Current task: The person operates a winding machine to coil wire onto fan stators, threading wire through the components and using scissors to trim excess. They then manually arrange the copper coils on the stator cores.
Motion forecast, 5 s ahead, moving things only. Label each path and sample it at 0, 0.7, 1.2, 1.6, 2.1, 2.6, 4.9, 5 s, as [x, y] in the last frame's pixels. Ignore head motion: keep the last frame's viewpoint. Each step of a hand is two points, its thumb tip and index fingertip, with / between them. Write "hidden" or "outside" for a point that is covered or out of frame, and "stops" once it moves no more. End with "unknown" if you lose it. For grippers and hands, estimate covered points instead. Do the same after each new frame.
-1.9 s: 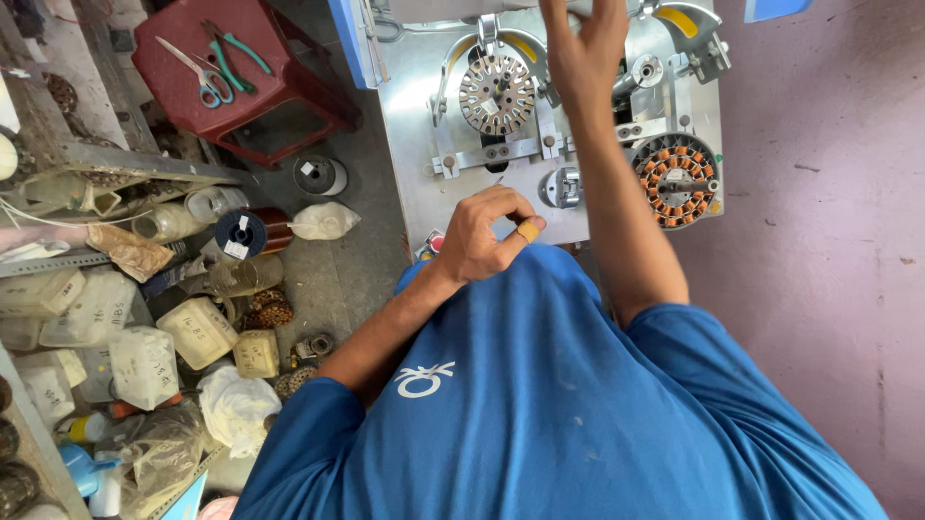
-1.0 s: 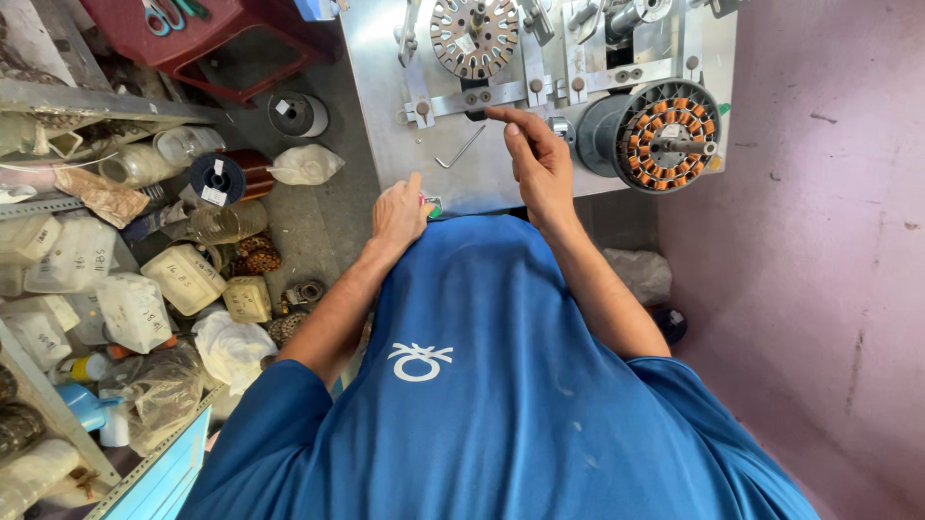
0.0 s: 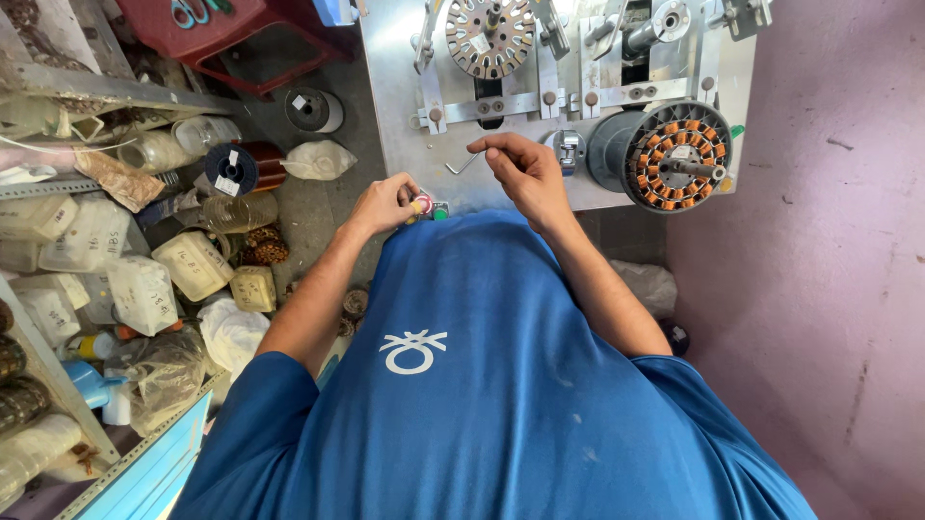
bare steel stator core: [490, 33] [490, 33] [490, 33] [490, 33] [490, 33] [490, 33] [485, 17] outside
left hand: [423, 208]/[415, 196] [420, 207]/[410, 196] [459, 121]/[466, 109] [487, 114]/[501, 112] [504, 146]/[513, 147] [515, 125]/[527, 129] unknown
right hand: [486, 153]/[472, 148] [489, 155]/[475, 149] [499, 155]/[489, 156] [494, 155]/[486, 149] outside outside outside outside

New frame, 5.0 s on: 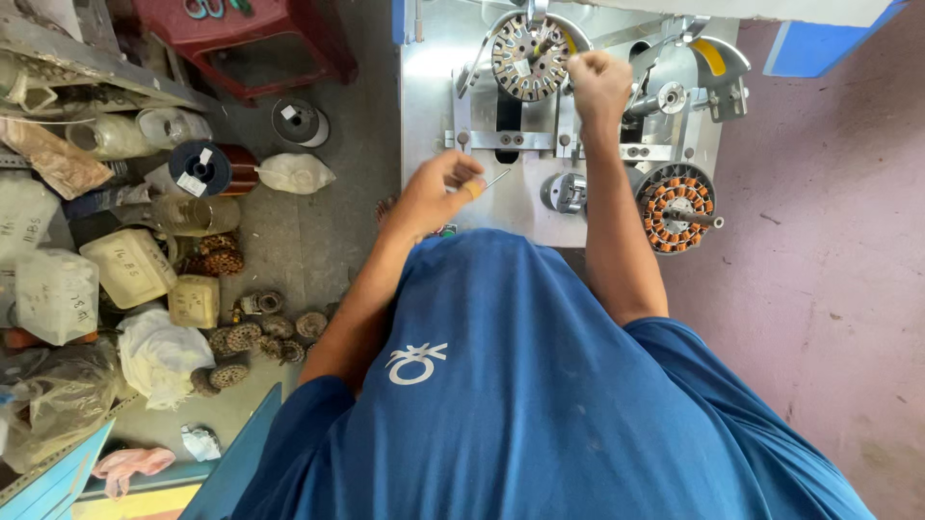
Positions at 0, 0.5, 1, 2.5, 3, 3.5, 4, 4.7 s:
bare steel stator core: [530, 56] [534, 67] [529, 69] [527, 68] [525, 64] [526, 65] [523, 76] [517, 85]
long steel hex key: [496, 181] [495, 173] [498, 178] [545, 136] [534, 120] [524, 128] [536, 127] [539, 125]
left hand: [486, 183]/[484, 168] [498, 180]/[493, 163] [498, 209]/[494, 190] [528, 118]/[532, 115] [528, 107]/[524, 103] [515, 98]/[516, 98] [507, 101]/[512, 100] [505, 103]/[511, 101]
right hand: [574, 52]/[568, 57] [566, 37]/[565, 47] [568, 31]/[577, 42] [546, 146]/[548, 142] [530, 140]/[531, 134] [523, 143]/[525, 137] [543, 138]/[541, 135] [535, 145]/[540, 146]

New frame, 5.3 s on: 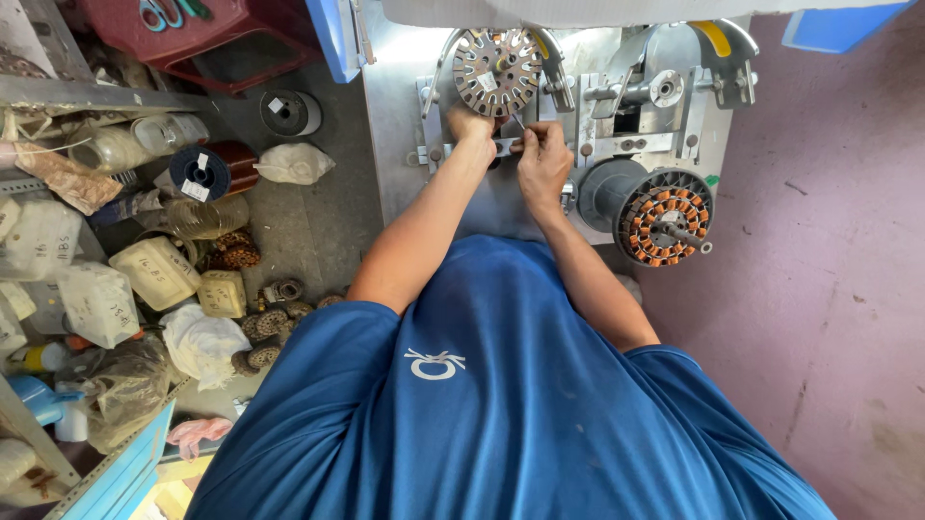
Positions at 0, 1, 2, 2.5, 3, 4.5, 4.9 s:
copper-wound fan stator: [668, 224] [668, 224] [668, 224] [668, 224] [668, 224] [565, 165] [573, 162]
grey plastic spool: [632, 205] [632, 205] [632, 205] [632, 205] [632, 205] [561, 159] [567, 167]
bare steel stator core: [497, 71] [459, 32] stops
long steel hex key: [522, 124] hidden [407, 152] stops
round steel fixture: [567, 196] [568, 185] hidden outside hidden hidden hidden
left hand: [481, 92]/[487, 88] [485, 198]/[487, 190] [393, 163]/[392, 156] [374, 174]/[369, 167] [354, 93]/[350, 85] [556, 126]/[559, 106] [570, 129]/[573, 111]
right hand: [528, 128]/[529, 129] [562, 192]/[588, 182] unknown

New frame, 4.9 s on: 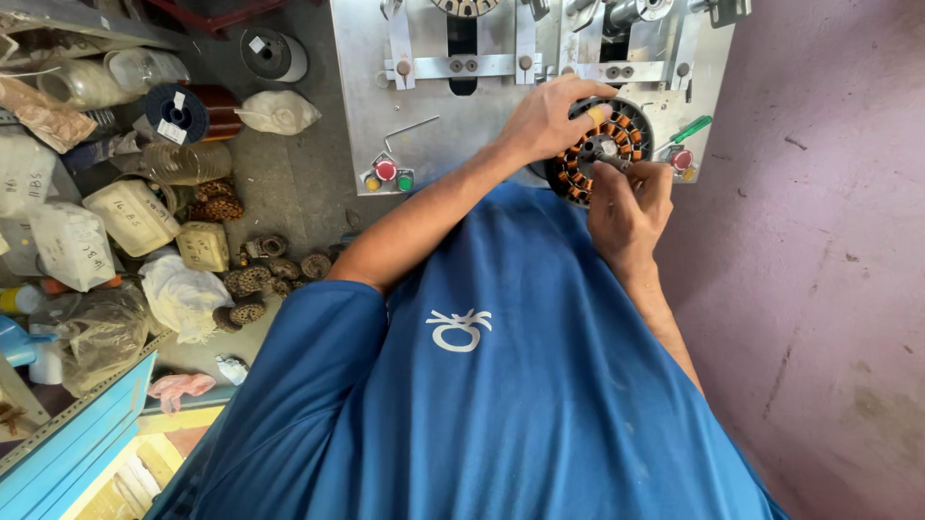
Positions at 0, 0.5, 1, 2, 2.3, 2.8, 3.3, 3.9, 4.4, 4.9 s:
copper-wound fan stator: [604, 149] [610, 159] [618, 162] [630, 159] stops
left hand: [604, 112]/[607, 91] [569, 150]/[575, 112] [596, 182]/[618, 143] [407, 167]/[394, 161] [406, 178]/[389, 141] [399, 192]/[386, 146] [400, 193]/[394, 141] stops
right hand: [598, 169]/[599, 159] [851, 194]/[841, 211] outside/[897, 300] [521, 210]/[525, 196] [524, 198]/[530, 182] [487, 199]/[485, 179] [509, 186]/[508, 167] [517, 179]/[517, 161] stops

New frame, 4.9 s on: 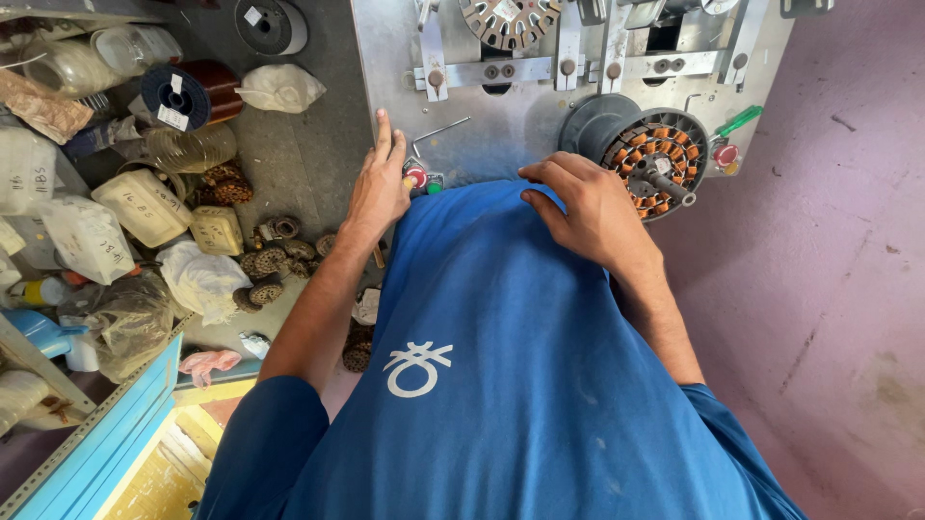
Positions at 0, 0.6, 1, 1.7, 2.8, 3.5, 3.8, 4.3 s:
copper-wound fan stator: [655, 169] [655, 169] [655, 169] [662, 173] [662, 168] [688, 193] [638, 158] [624, 153]
bare steel stator core: [512, 14] outside outside hidden [521, 8] [521, 8] hidden hidden
left hand: [401, 185]/[398, 129] outside outside [621, 182]/[641, 141] [672, 187]/[664, 172] [622, 179]/[620, 169] [605, 158]/[638, 100] [592, 163]/[606, 144]
right hand: [524, 196]/[525, 174] [531, 218]/[532, 197] [531, 223]/[533, 202] [682, 234]/[695, 226] [815, 149]/[822, 145] [647, 261]/[728, 133] [601, 202]/[678, 108] [586, 198]/[666, 112]

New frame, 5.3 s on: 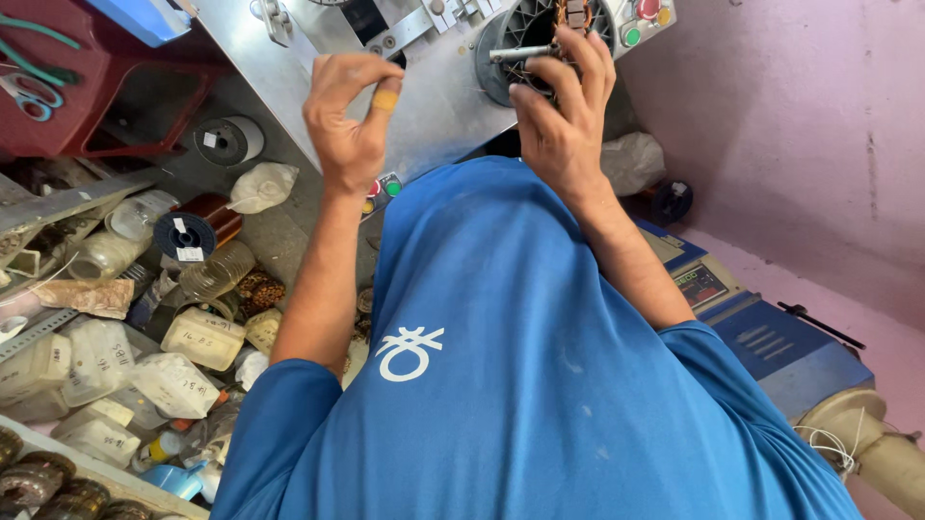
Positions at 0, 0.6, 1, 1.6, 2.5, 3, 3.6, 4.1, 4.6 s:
copper-wound fan stator: [572, 32] [533, 48] [505, 51] [480, 49] [467, 48] [459, 56] [462, 60] [468, 65] [474, 67]
left hand: [399, 79]/[398, 75] [494, 50]/[502, 48] [408, 44]/[415, 47] [499, 68]/[485, 11] [471, 73]/[473, 61] [465, 75]/[468, 63] [469, 78]/[470, 65] [468, 78]/[468, 66] [473, 80]/[475, 69]
right hand: [517, 94]/[514, 87] [587, 47]/[598, 45] [555, 41]/[571, 23] [563, 22]/[574, 5] [508, 79]/[493, 57] [490, 62]/[493, 57] [495, 71]/[498, 65] [495, 77]/[496, 71] [500, 79]/[502, 73]

